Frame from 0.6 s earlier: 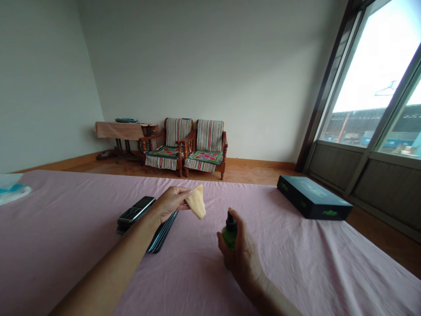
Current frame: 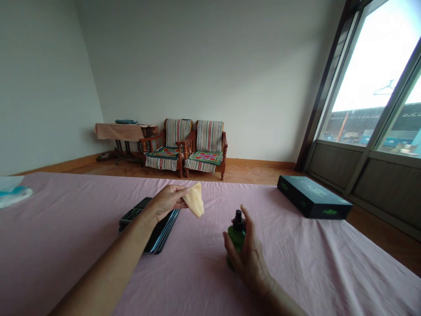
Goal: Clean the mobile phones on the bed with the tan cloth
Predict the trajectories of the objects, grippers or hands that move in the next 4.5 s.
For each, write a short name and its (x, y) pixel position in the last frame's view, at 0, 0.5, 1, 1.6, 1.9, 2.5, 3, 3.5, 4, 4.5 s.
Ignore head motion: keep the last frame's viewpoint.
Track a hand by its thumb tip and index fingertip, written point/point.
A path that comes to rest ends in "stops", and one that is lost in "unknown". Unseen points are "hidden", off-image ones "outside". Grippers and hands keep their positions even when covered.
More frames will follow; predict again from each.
tan cloth: (194, 199) (195, 196) (201, 203) (223, 243) (232, 240) (210, 275) (226, 248) (204, 277) (207, 273) (207, 278)
green spray bottle: (236, 237) (234, 205) stops
left hand: (195, 190)/(193, 194) (191, 185)/(191, 190) (197, 190)/(198, 195) (219, 229)/(222, 235) (195, 208)/(211, 215) (207, 224)/(221, 216) (176, 203)/(209, 201) (184, 215)/(212, 211) (185, 216)/(216, 214) (188, 214)/(221, 218)
right hand: (230, 233)/(241, 209) (226, 202)/(235, 193) (231, 206)/(238, 197) (232, 230)/(221, 229) (234, 230)/(226, 237) (205, 264)/(200, 282) (233, 235)/(230, 249) (205, 264)/(196, 275) (209, 261)/(200, 268) (215, 257)/(210, 268)

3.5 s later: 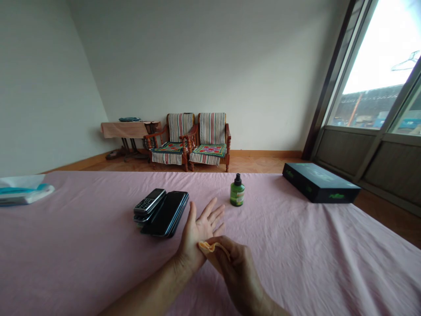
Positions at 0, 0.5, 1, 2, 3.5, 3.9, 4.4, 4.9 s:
tan cloth: (212, 254) (215, 251) (215, 254) (229, 236) (243, 229) (256, 218) (253, 217) (251, 219)
green spray bottle: (237, 191) (237, 191) (237, 191) (237, 191) (237, 191) (237, 191) (232, 187) (222, 177)
black smartphone: (167, 212) (167, 212) (167, 212) (167, 212) (214, 246) stops
left hand: (191, 202)/(217, 199) (192, 203)/(221, 201) (195, 201)/(227, 204) (171, 220)/(165, 216) (216, 279)/(212, 239) (229, 207)/(225, 189) (237, 184)/(237, 180) (225, 182)/(219, 173)
right hand: (213, 243)/(205, 253) (216, 240)/(209, 247) (222, 237)/(218, 246) (230, 229)/(227, 236) (239, 219)/(237, 223) (254, 211)/(251, 212) (252, 209)/(248, 213) (251, 211)/(246, 215)

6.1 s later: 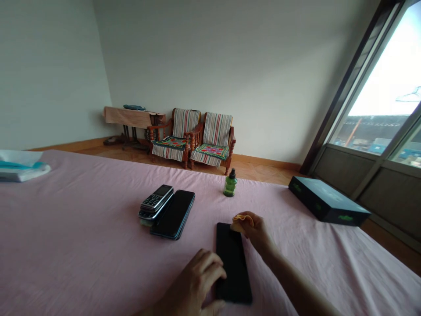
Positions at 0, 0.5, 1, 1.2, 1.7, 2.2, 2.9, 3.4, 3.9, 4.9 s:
tan cloth: (240, 222) (236, 233) (236, 231) (238, 238) (236, 229) (235, 236) (221, 233) (222, 260) (220, 252) (238, 234)
left hand: (217, 312)/(229, 284) (218, 313)/(229, 285) (218, 311)/(231, 285) (218, 312)/(231, 287) (218, 309)/(232, 286) (221, 315)/(232, 296) (222, 314)/(232, 295) (222, 314)/(236, 295) (220, 315)/(233, 298) (219, 313)/(232, 298)
right hand: (239, 216)/(235, 221) (240, 234)/(230, 235) (241, 231)/(231, 235) (240, 240)/(233, 246) (240, 227)/(233, 234) (239, 238)/(231, 245) (224, 230)/(218, 239) (223, 258)/(220, 274) (219, 252)/(218, 262) (241, 233)/(233, 237)

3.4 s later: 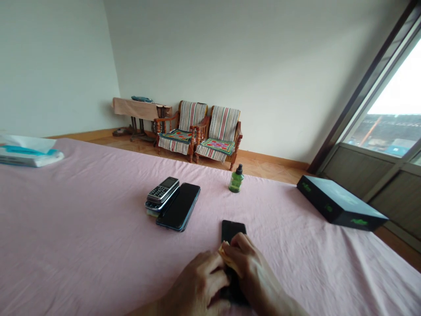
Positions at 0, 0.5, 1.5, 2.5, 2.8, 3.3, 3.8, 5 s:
tan cloth: (226, 255) (224, 247) (242, 230) (256, 243) (252, 247) (250, 296) (304, 234) (283, 238)
left hand: (225, 306)/(240, 290) (223, 308)/(236, 293) (222, 306)/(235, 292) (223, 304)/(235, 290) (223, 293)/(232, 276) (219, 284)/(230, 254) (209, 262)/(224, 259) (215, 282)/(227, 277)
right hand: (227, 253)/(224, 268) (224, 246)/(222, 256) (246, 229)/(237, 232) (250, 243)/(244, 242) (247, 244)/(242, 245) (240, 296)/(234, 300) (297, 226)/(298, 222) (278, 230)/(274, 230)

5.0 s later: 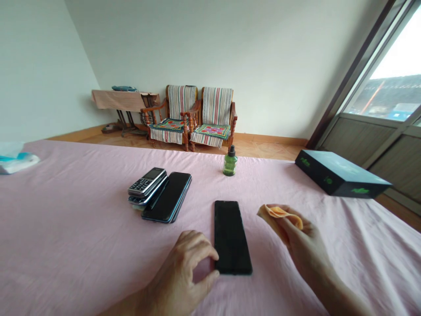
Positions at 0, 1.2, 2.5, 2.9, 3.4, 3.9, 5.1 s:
tan cloth: (279, 219) (235, 273) (235, 274) (236, 271) (233, 260) (233, 269) (216, 266)
left hand: (208, 271)/(219, 265) (212, 274)/(219, 253) (218, 262)/(218, 271) (218, 256)/(216, 267) (224, 261)/(218, 267) (228, 264)/(220, 267) (216, 246)/(213, 251)
right hand: (273, 211)/(269, 212) (236, 269)/(222, 281) (222, 275)/(222, 275) (235, 268)/(246, 284) (226, 265)/(227, 273) (223, 259)/(242, 275) (231, 273)/(216, 265)

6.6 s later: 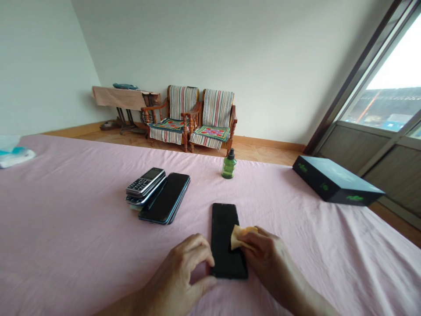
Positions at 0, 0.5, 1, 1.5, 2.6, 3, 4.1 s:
tan cloth: (241, 237) (225, 264) (228, 240) (228, 215) (218, 211) (216, 217) (215, 203)
left hand: (209, 280)/(213, 275) (212, 277)/(214, 277) (208, 277)/(213, 277) (209, 280)/(212, 277) (209, 282)/(213, 279) (212, 284)/(210, 284) (216, 286)/(217, 282)
right hand: (248, 250)/(240, 256) (240, 275)/(233, 285) (236, 251)/(231, 257) (234, 225)/(229, 229) (224, 219)/(218, 221) (225, 229)/(214, 229) (223, 208)/(216, 210)

